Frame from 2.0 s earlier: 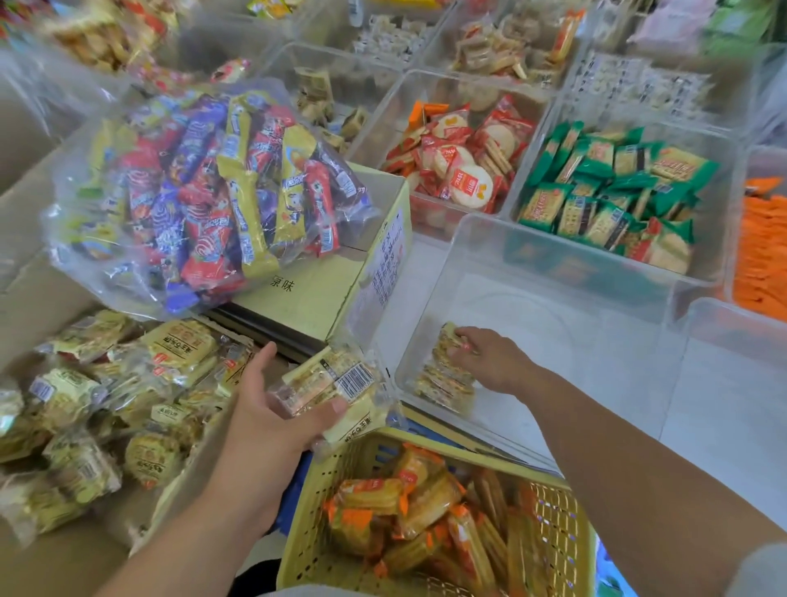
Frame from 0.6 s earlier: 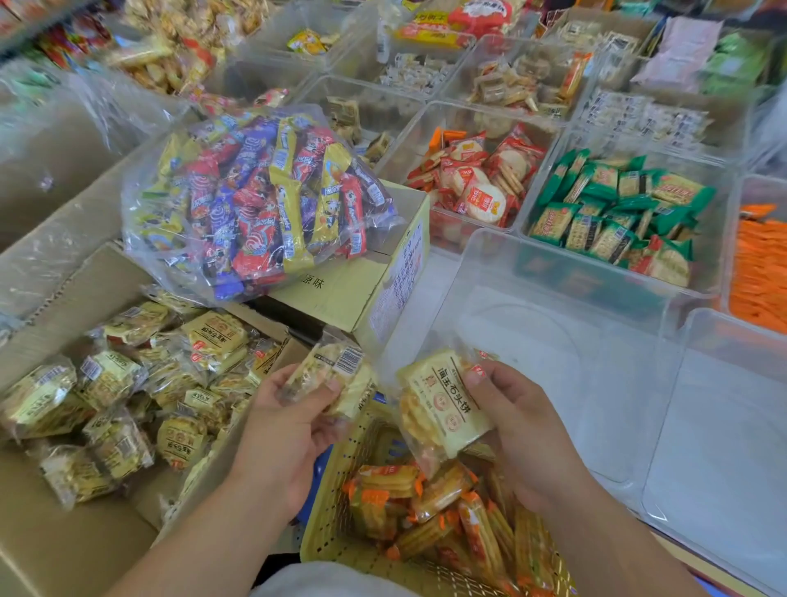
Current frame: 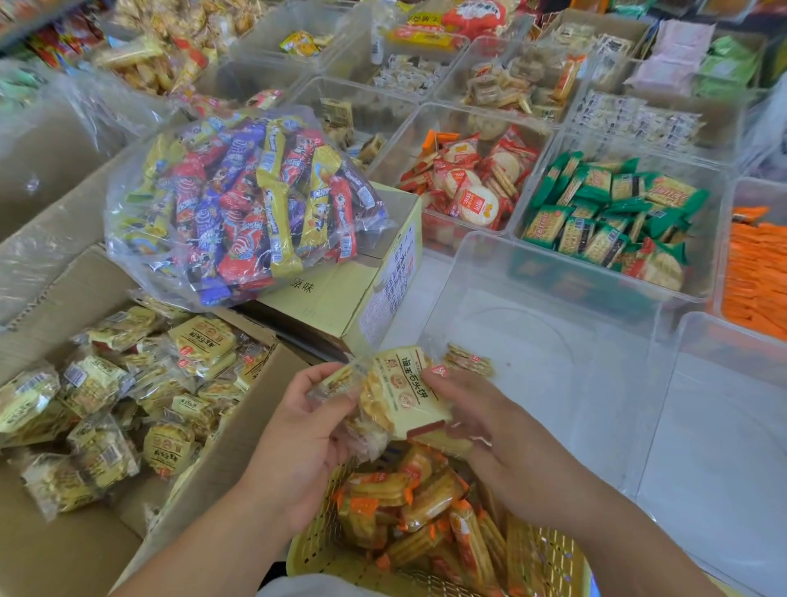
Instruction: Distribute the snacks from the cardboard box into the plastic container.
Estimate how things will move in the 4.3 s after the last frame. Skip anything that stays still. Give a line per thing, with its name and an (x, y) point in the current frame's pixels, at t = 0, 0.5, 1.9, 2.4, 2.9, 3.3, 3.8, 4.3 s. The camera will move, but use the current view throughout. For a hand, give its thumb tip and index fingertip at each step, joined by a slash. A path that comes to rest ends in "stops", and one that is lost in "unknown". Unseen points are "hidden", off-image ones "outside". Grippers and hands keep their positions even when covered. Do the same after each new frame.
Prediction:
yellow wrapped cracker packet: (401, 391) (480, 325) (468, 341) stops
yellow wrapped cracker packet: (346, 396) (361, 393) (353, 385) (425, 403) (448, 387) (493, 307) (461, 331) (476, 327)
left hand: (364, 397)/(352, 369) (353, 392)/(345, 368) (326, 390)/(341, 374) (399, 385)/(404, 390) (425, 351)/(434, 376) (441, 400)/(406, 347) (442, 403)/(413, 348) (205, 427)/(202, 393)
right hand: (469, 439)/(416, 377) (498, 336)/(499, 329) (430, 360)/(436, 317) (457, 378)/(443, 381) (465, 410)/(456, 372) (498, 313)/(499, 302) (469, 331)/(466, 321) (284, 385)/(293, 354)

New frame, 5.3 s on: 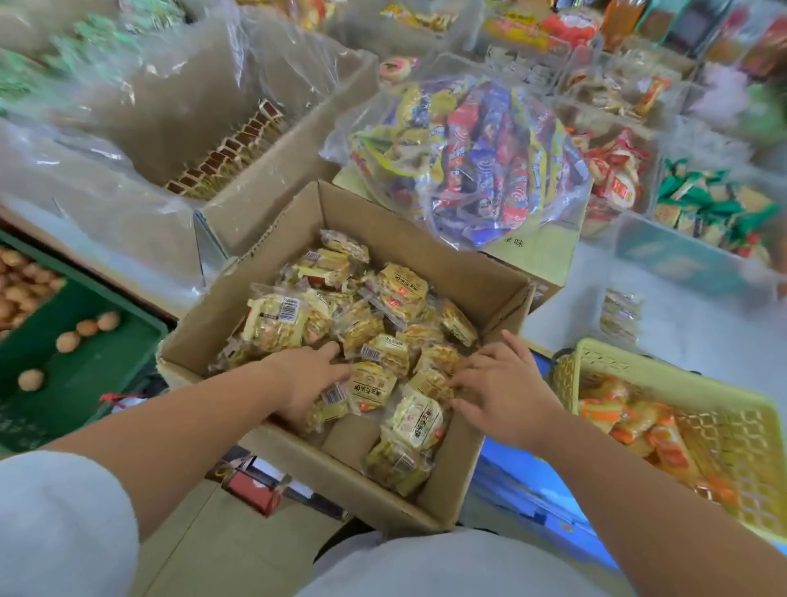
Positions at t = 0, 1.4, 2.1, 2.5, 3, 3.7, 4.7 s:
yellow wrapped cracker packet: hidden (393, 378) (623, 341) (748, 334) (757, 307) (638, 271) (634, 286)
yellow wrapped cracker packet: hidden (315, 390) (526, 370) (638, 338) (678, 323) (631, 309) (680, 310)
left hand: (299, 415)/(352, 367) (281, 379)/(276, 343) (477, 350)/(492, 349) (605, 322)/(596, 325) (661, 302)/(623, 313) (604, 298)/(579, 309) (626, 294)/(626, 309)
right hand: (452, 398)/(446, 386) (412, 387)/(404, 377) (637, 346)/(620, 327) (738, 365)/(749, 350) (760, 331)/(748, 314) (642, 273)/(635, 266) (692, 332)/(673, 310)

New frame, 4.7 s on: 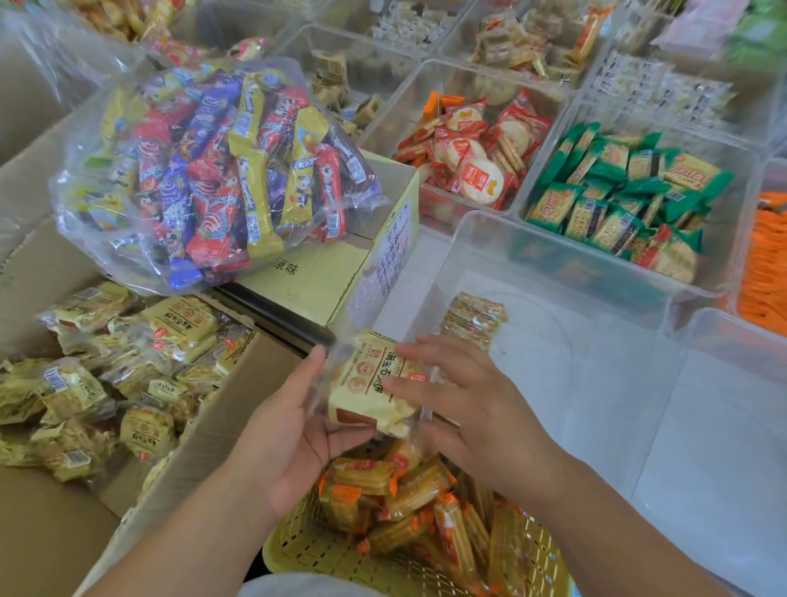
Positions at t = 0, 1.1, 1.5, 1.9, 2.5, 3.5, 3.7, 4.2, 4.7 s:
yellow wrapped cracker packet: (375, 383) (467, 291) (483, 292) (483, 292) (483, 292) (483, 292) (483, 292) hidden hidden
yellow wrapped cracker packet: hidden (354, 376) (369, 358) (429, 390) (447, 368) (477, 279) stops
left hand: (330, 353)/(368, 364) (317, 374)/(342, 370) (338, 368)/(361, 363) (377, 365)/(396, 397) (423, 369)/(412, 367) (437, 394)/(405, 319) (439, 395)/(407, 321) (436, 394)/(413, 319) (122, 458)/(127, 402)
right hand: (409, 408)/(389, 375) (474, 293)/(471, 278) (446, 367)/(448, 305) (452, 375)/(451, 372) (463, 428)/(465, 360) (486, 283)/(473, 275) (475, 286)/(470, 276) (460, 287)/(487, 258) (204, 398)/(236, 346)

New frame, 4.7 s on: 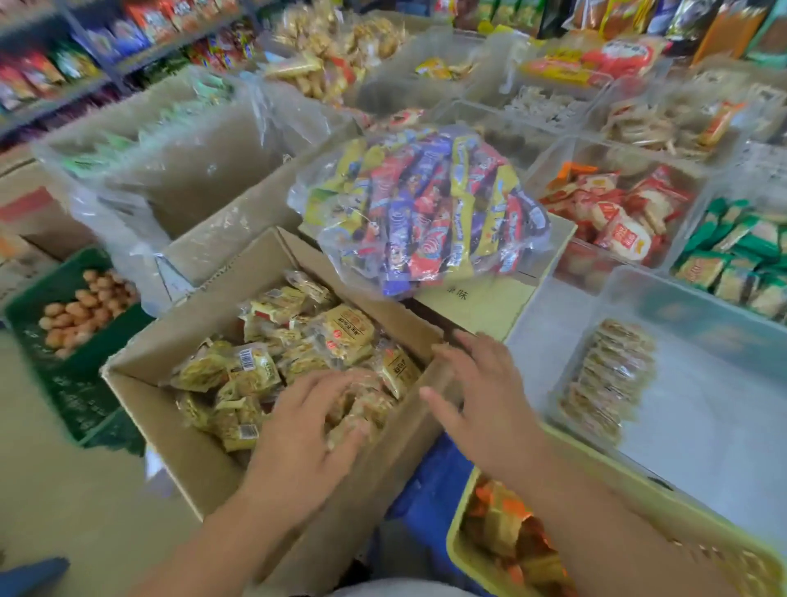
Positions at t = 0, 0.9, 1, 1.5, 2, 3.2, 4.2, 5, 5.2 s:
yellow wrapped cracker packet: hidden hidden hidden hidden hidden hidden (565, 437) (685, 337) (674, 302)
yellow wrapped cracker packet: hidden hidden hidden hidden hidden hidden (489, 476) (573, 414) (574, 417)
yellow wrapped cracker packet: hidden hidden hidden hidden hidden (257, 332) (444, 376) (534, 342) (536, 345)
left hand: (367, 422)/(363, 378) (249, 381)/(252, 359) (244, 385)/(239, 367) (231, 395)/(256, 371) (220, 455)/(261, 410) (234, 369)/(245, 343) (481, 416)/(482, 399) (558, 373)/(546, 355) (558, 374)/(548, 360)
right hand: (423, 386)/(434, 349) (300, 447)/(335, 440) (301, 447)/(335, 441) (306, 447)/(335, 440) (305, 444)/(336, 438) (269, 394)/(305, 364) (593, 470)/(612, 450) (699, 355)/(699, 326) (693, 315)/(683, 293)

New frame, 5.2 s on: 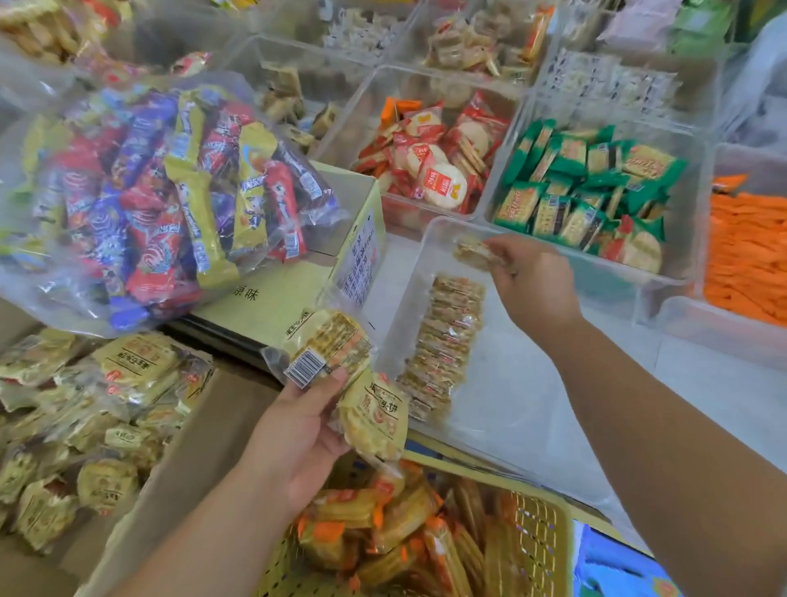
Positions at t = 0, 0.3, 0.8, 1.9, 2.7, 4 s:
yellow wrapped cracker packet: (478, 255) (456, 271) (450, 272) (455, 279) stops
yellow wrapped cracker packet: (374, 418) (368, 415) (370, 411) (404, 472) (501, 253) (454, 261)
yellow wrapped cracker packet: (325, 346) (317, 348) (321, 347) (337, 393) (341, 381) (415, 351)
left hand: (346, 378)/(349, 356) (339, 379)/(345, 355) (341, 374)/(344, 351) (362, 426)/(370, 407) (359, 407)/(353, 384) (410, 368)/(409, 365)
right hand: (499, 265)/(489, 242) (473, 275)/(463, 261) (454, 276)/(464, 255) (458, 500)/(436, 440) (506, 266)/(515, 257) (463, 252)/(482, 261)

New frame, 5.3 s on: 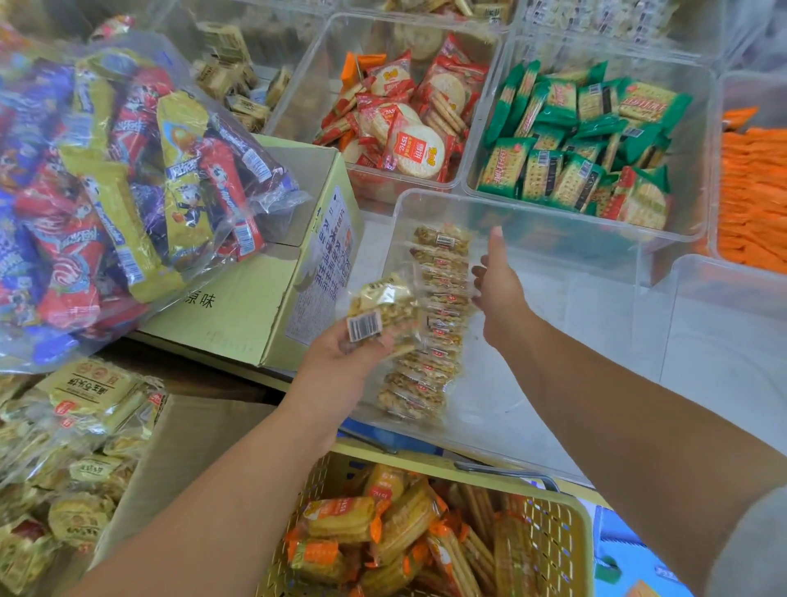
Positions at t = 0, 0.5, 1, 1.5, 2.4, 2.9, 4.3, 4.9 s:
yellow wrapped cracker packet: (382, 313) (389, 298) (400, 310) (446, 443) (480, 424) (461, 424) hidden hidden
left hand: (392, 334)/(395, 318) (393, 319)/(395, 303) (400, 334)/(401, 312) (407, 477)/(436, 383) (413, 482)/(377, 395) (409, 486)/(382, 401) outside (7, 423)/(23, 327)
right hand: (491, 227)/(471, 258) (455, 256)/(458, 255) (474, 255)/(482, 254) (466, 451)/(476, 384) (502, 417)/(485, 403) (471, 428)/(465, 406) outside/(90, 506) (1, 586)/(102, 521)

